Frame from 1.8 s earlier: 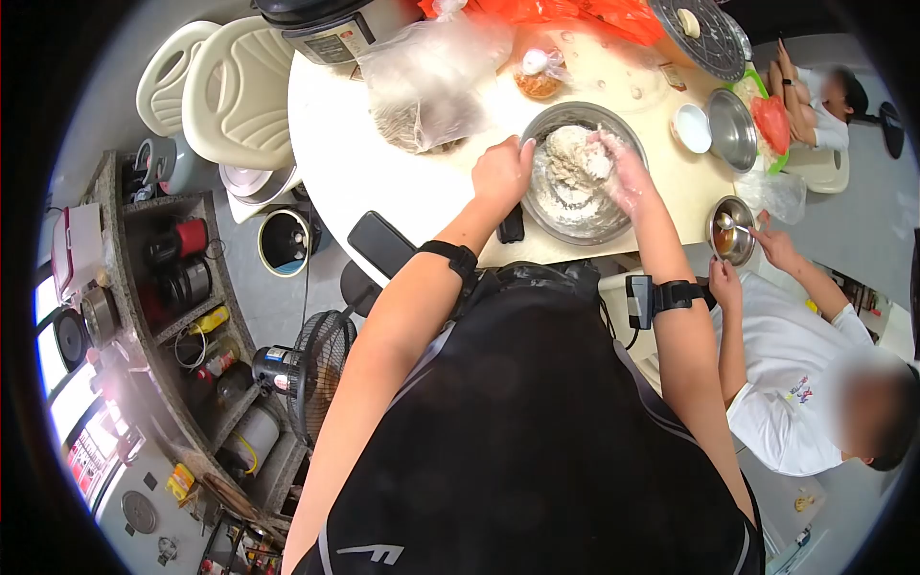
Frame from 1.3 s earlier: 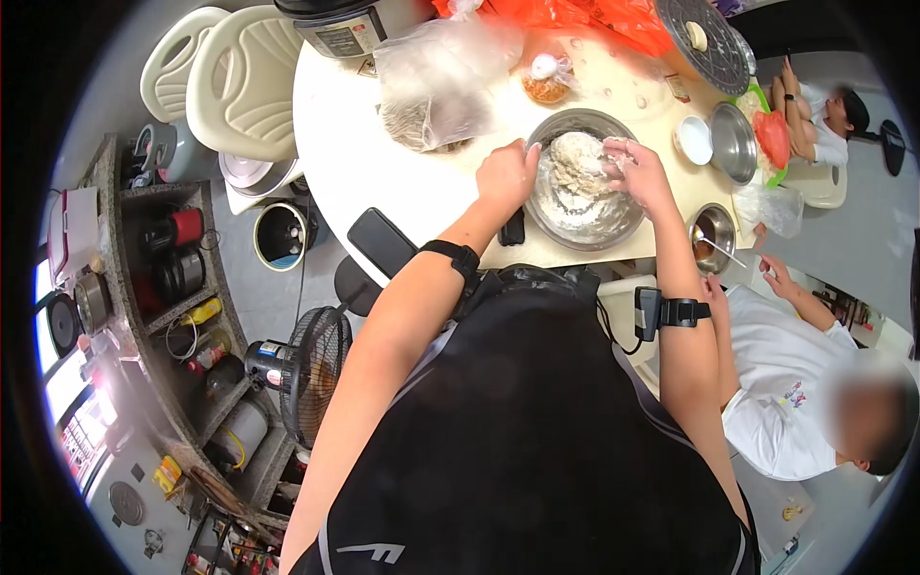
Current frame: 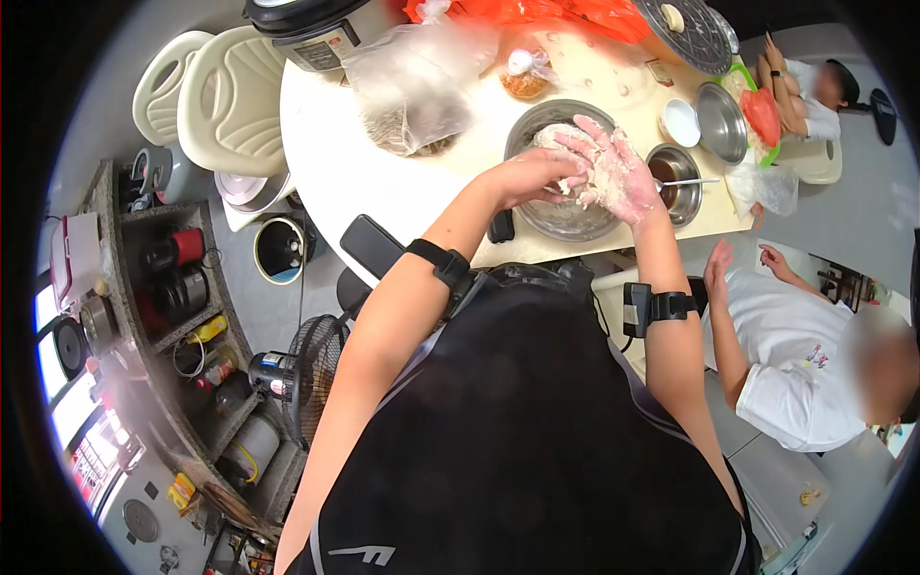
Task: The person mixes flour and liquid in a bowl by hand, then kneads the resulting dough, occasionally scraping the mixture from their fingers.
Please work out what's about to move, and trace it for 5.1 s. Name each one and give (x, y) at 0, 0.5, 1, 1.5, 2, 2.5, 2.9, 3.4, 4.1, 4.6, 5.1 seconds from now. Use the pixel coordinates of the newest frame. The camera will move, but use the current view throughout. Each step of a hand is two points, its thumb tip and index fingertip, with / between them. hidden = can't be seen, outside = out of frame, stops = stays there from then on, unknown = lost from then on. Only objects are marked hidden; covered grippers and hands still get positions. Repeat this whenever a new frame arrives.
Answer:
left hand: (582, 166)/(586, 174) (580, 174)/(577, 180) (573, 167)/(581, 172) (570, 184)/(576, 179) (560, 173)/(560, 162) (557, 154)/(563, 162) (570, 155)/(562, 168) (564, 159)/(554, 159) (556, 157)/(548, 162) (553, 156)/(547, 161) (549, 154)/(547, 159)
right hand: (616, 129)/(574, 120) (605, 130)/(566, 123) (632, 127)/(580, 121) (619, 136)/(580, 132) (633, 154)/(613, 144) (578, 165)/(565, 162) (577, 166)/(564, 164) (603, 155)/(609, 143) (589, 182)/(599, 159) (603, 174)/(606, 168) (607, 166)/(610, 158)

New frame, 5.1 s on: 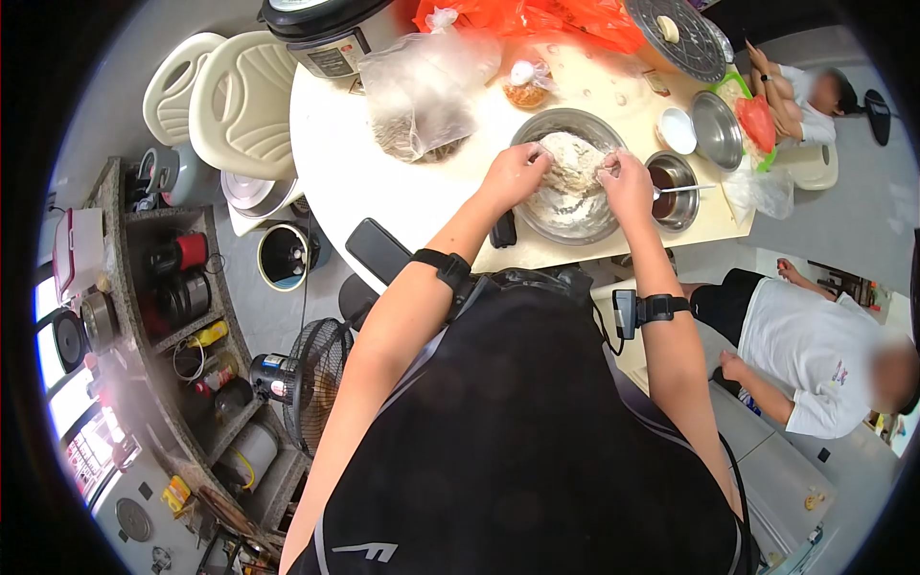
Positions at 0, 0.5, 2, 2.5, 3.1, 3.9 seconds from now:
left hand: (550, 159)/(548, 165) (549, 156)/(545, 166) (568, 146)/(570, 148) (596, 187)/(609, 158) (593, 188)/(600, 172) (582, 202)/(580, 187)
right hand: (606, 171)/(608, 164) (583, 195)/(594, 182) (661, 146)/(592, 121) (668, 150)/(590, 130) (666, 146)/(584, 139) (636, 144)/(576, 154)

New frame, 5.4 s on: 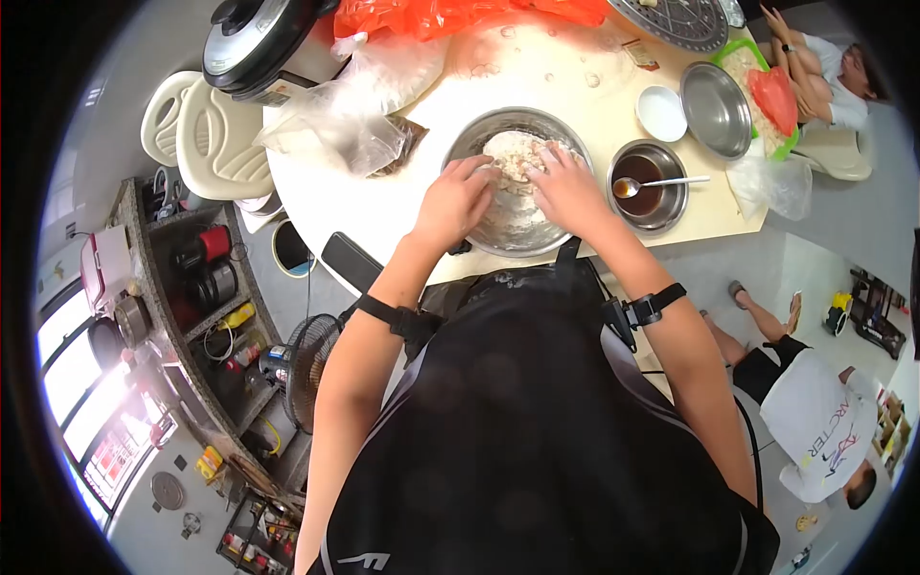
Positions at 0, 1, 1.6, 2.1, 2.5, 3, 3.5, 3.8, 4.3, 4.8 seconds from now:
large steel mixing bowl: (517, 183) (517, 185) (511, 185) (512, 186) (515, 185) (511, 186) (509, 176) (506, 162) (499, 177) (500, 175)
lump of dough: (516, 160) (506, 175) (499, 186) (500, 197) (507, 187) (501, 182) (501, 185) (502, 171) (480, 187) (499, 190)
left hand: (488, 193)/(497, 174) (496, 213)/(485, 213) (483, 193)/(483, 184) (496, 200)/(492, 198) (489, 202)/(488, 193) (482, 189)/(485, 177) (477, 179)/(478, 165) (479, 175)/(480, 163) (468, 177)/(463, 166) (472, 173)/(464, 161)
right hand: (540, 190)/(528, 166) (510, 197)/(484, 152) (512, 211)/(505, 167) (527, 208)/(517, 183) (545, 176)/(542, 153) (519, 170)/(526, 151) (500, 197)/(505, 172) (503, 178)/(505, 161) (495, 178)/(492, 154) (521, 210)/(522, 189)

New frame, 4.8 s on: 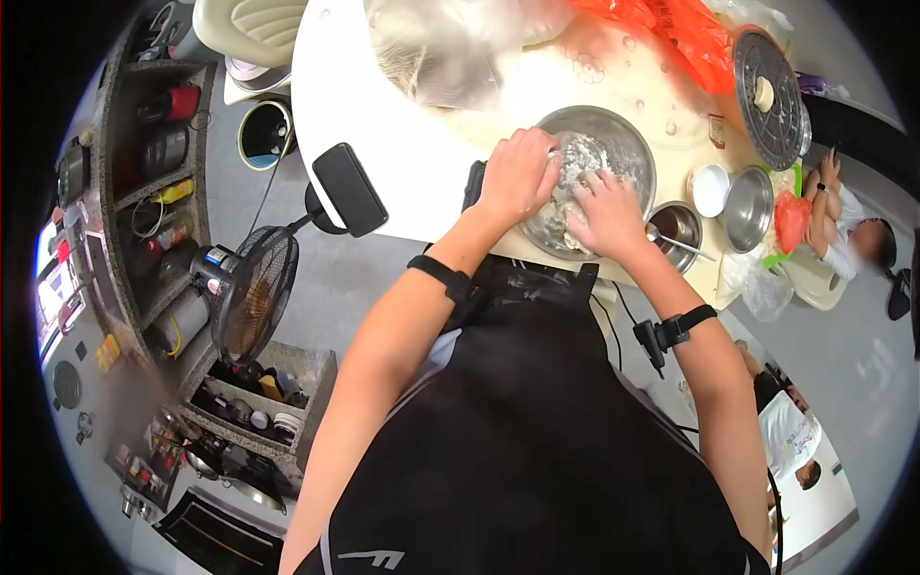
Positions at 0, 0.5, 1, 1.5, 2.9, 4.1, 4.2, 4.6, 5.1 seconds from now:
large steel mixing bowl: (586, 183) (582, 171) (577, 189) (575, 201) (579, 213) (584, 213) (583, 214) stops
lump of dough: (582, 198) (577, 195) (578, 199) (565, 225) (564, 201) (547, 209) (547, 212) (581, 222) (558, 230)
left hand: (556, 163)/(555, 147) (556, 163)/(552, 149) (546, 140)/(540, 136) (565, 147)/(559, 136) (544, 143)/(533, 142) (549, 143)/(538, 147) (547, 143)/(536, 149) (548, 146)/(536, 155) (554, 150)/(543, 160)
right hand: (570, 216)/(577, 195) (556, 170)/(558, 149) (583, 151)/(591, 154) (542, 221)/(557, 212) (576, 189)/(585, 199) (531, 217)/(561, 172) (532, 227)/(561, 179) (581, 218)/(610, 186) (550, 249)/(557, 217)

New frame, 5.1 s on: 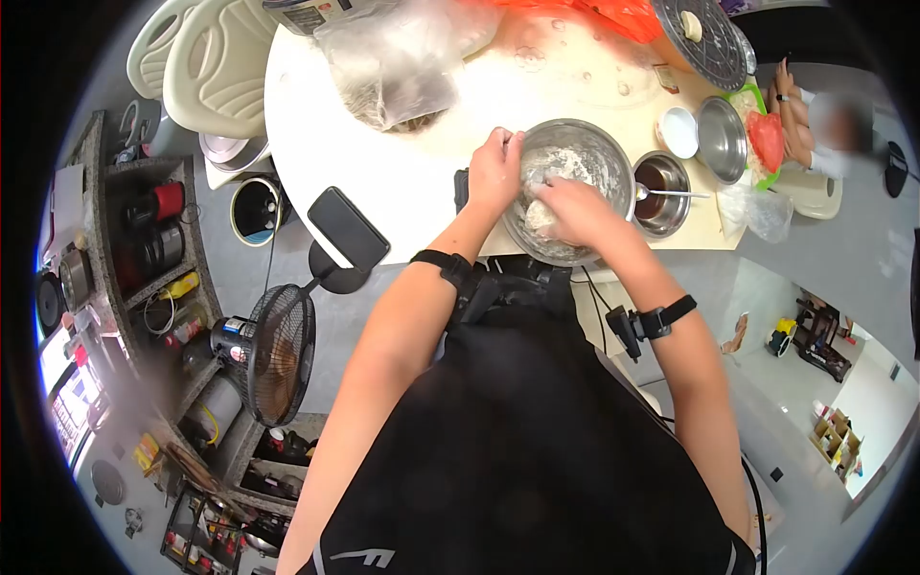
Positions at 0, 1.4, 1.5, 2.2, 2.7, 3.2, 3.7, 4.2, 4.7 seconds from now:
lump of dough: (551, 213) (543, 161) (541, 177) (534, 216) (548, 218) stops
left hand: (520, 135)/(513, 149) (520, 121)/(510, 123) (520, 122)/(509, 123) (524, 132)/(506, 130) (520, 133)/(503, 136) (522, 134)/(499, 142) (524, 134)/(505, 142) (523, 138)/(506, 147) (526, 138)/(508, 151)
right hand: (547, 229)/(544, 197) (526, 172)/(544, 146) (526, 194)/(535, 159) (533, 238)/(524, 200) (580, 194)/(568, 176) (594, 224)/(587, 218) (587, 214)/(579, 196) (567, 184)/(554, 173) (593, 227)/(588, 229)

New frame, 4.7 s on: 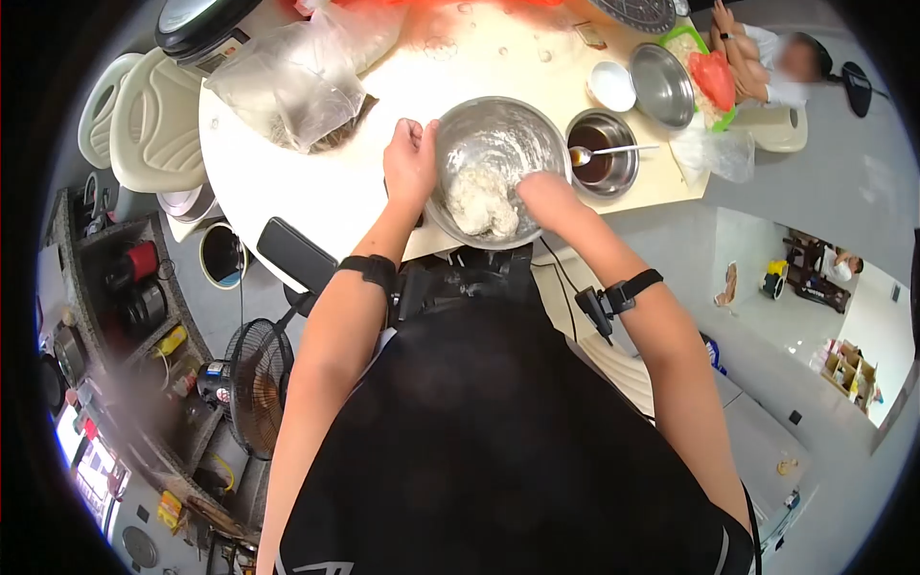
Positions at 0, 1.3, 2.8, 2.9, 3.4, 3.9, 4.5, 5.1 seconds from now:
left hand: (438, 126)/(424, 143) (412, 148)/(406, 152) (491, 179)/(472, 134) (497, 178)/(471, 129) (490, 158)/(469, 147) (493, 163)/(468, 148) (487, 156)/(464, 147) (489, 163)/(473, 153)
right hand: (535, 202)/(530, 204) (515, 152)/(517, 175) (562, 100)/(484, 96) (567, 100)/(485, 93) (557, 99)/(476, 92) (558, 107)/(477, 98) (553, 107)/(475, 99) (560, 115)/(484, 104)

